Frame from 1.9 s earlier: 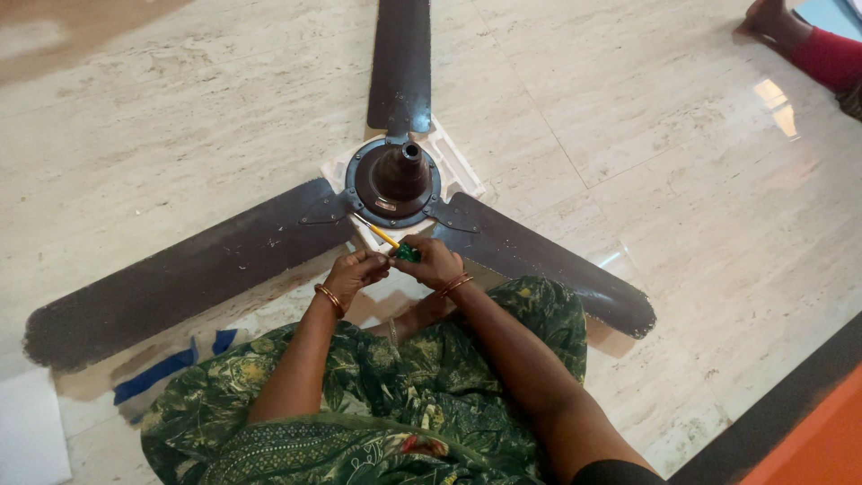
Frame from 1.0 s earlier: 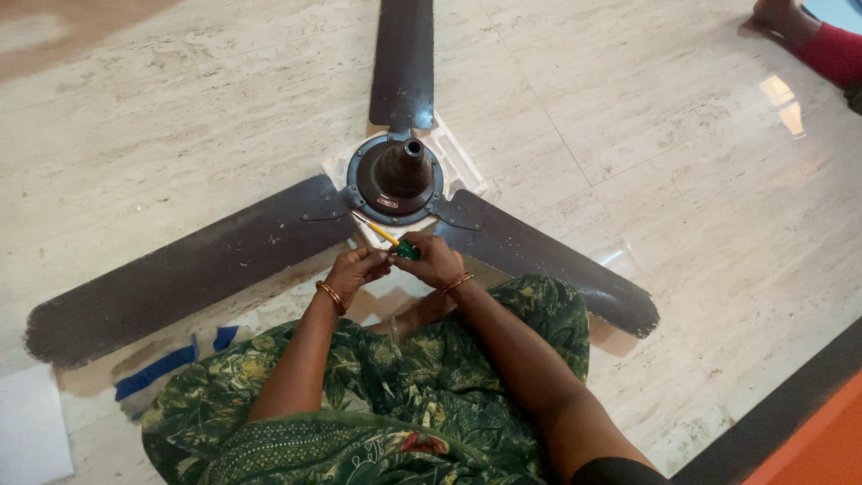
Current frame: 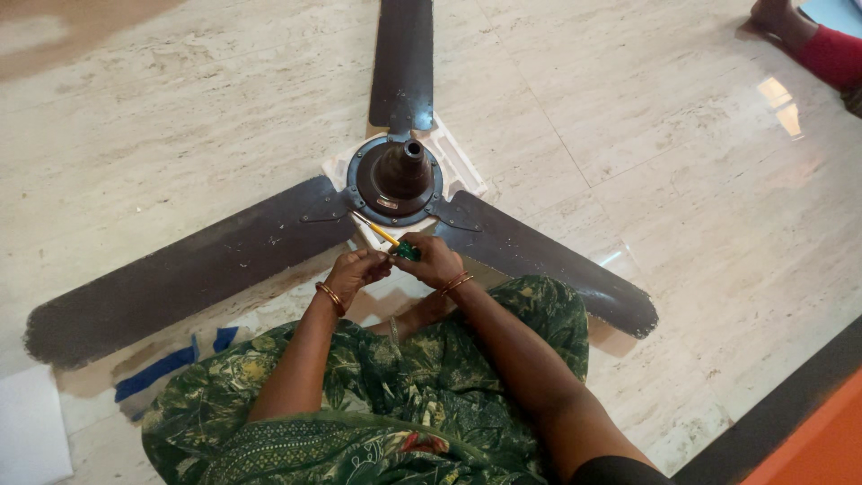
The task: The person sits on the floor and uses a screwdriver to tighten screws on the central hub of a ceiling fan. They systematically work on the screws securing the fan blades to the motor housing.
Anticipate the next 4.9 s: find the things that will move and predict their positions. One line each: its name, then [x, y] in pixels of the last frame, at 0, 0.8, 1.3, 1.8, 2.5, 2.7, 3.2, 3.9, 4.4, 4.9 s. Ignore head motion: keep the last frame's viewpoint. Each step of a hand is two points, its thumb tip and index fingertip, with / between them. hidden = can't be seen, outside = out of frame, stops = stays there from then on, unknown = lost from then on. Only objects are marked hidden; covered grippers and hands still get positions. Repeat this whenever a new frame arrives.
green and yellow screwdriver: [391, 238] [392, 239] [392, 239] [397, 234] [489, 194] [586, 198] [601, 211] [530, 201] [531, 199] [547, 195]
left hand: [380, 252]/[385, 256] [383, 253]/[386, 257] [383, 254]/[387, 257] [384, 253]/[388, 256] [381, 283]/[372, 278] [376, 286]/[366, 279] [376, 289]/[366, 282] [386, 291]/[376, 285] stops
right hand: [393, 261]/[394, 249] [395, 262]/[395, 249] [394, 262]/[395, 250] [398, 257]/[403, 245] [475, 218]/[482, 216] [559, 219]/[568, 221] [583, 229]/[587, 231] [539, 216]/[542, 214] [537, 218]/[544, 212] [540, 212]/[553, 210]

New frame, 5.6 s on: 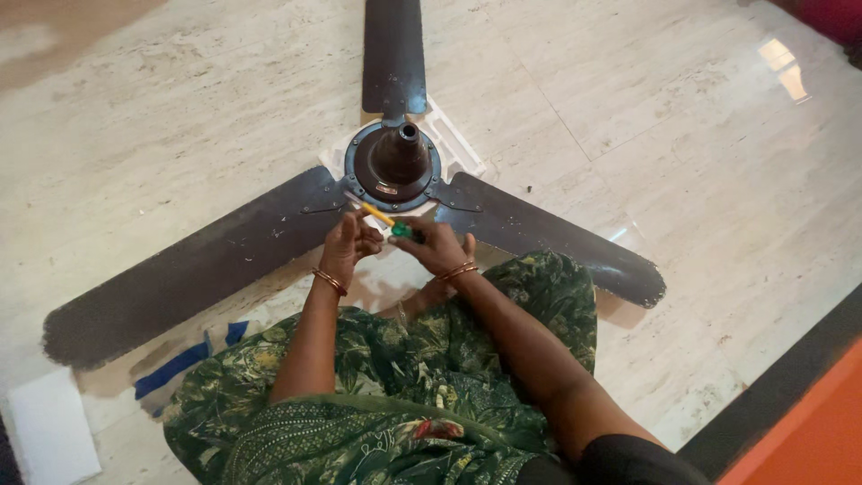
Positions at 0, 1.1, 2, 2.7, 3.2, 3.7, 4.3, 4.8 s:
green and yellow screwdriver: [387, 220] [393, 221] [424, 160] [388, 189] [387, 187] [389, 180] [381, 179] [395, 176]
left hand: [348, 214]/[370, 213] [344, 227]/[362, 237] [384, 262]/[365, 230] [391, 264]/[375, 236] stops
right hand: [393, 242]/[397, 221] [410, 221]/[410, 205] [444, 162]/[452, 145] [395, 197]/[397, 178] [395, 192]/[400, 176] [397, 180]/[404, 163] [381, 179]/[390, 158] [398, 178]/[407, 163]

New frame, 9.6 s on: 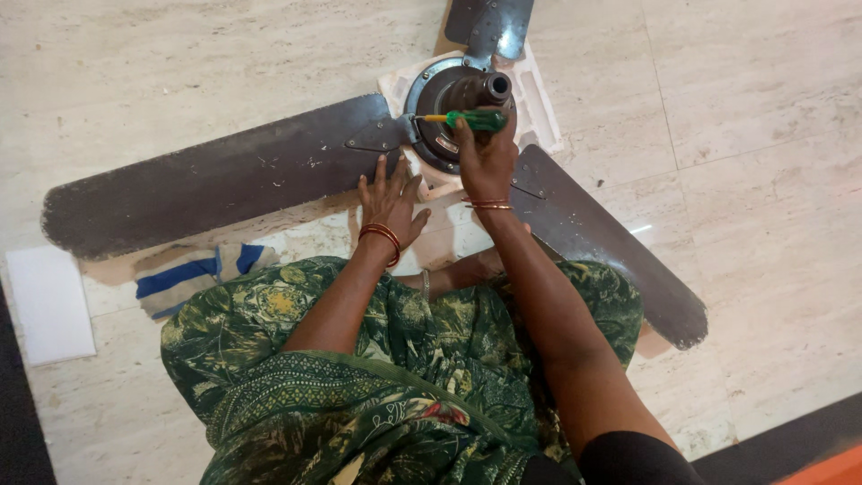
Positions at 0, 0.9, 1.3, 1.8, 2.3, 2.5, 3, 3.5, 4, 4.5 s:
green and yellow screwdriver: [458, 119] [431, 86] [424, 94] [425, 93] [428, 94] [426, 100] [429, 99] [424, 93] stops
right hand: [459, 120]/[479, 109] [425, 83]/[448, 54] [428, 99]/[435, 71] [411, 89]/[437, 68] [430, 93]/[431, 71] [417, 84]/[437, 73] [438, 87]/[429, 76] [428, 90]/[430, 65] [423, 78]/[431, 36] [418, 74]/[420, 57]

